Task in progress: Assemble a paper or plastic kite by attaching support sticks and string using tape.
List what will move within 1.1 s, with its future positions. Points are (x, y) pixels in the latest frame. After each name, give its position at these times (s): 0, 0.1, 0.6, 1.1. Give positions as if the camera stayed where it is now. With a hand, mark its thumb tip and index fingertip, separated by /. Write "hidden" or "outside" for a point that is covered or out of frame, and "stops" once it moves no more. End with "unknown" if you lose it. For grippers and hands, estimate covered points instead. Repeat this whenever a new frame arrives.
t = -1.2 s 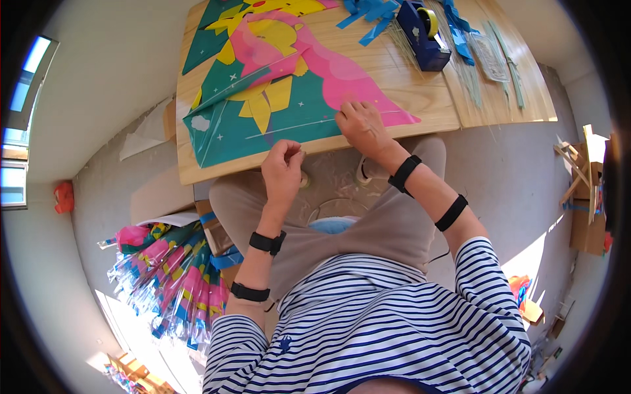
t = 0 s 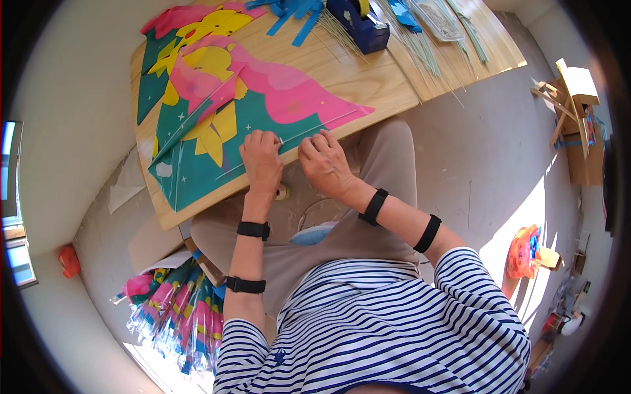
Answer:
right hand: (308, 160)/(307, 150) (308, 161)/(307, 151) (309, 161)/(307, 148) (315, 156)/(315, 127)

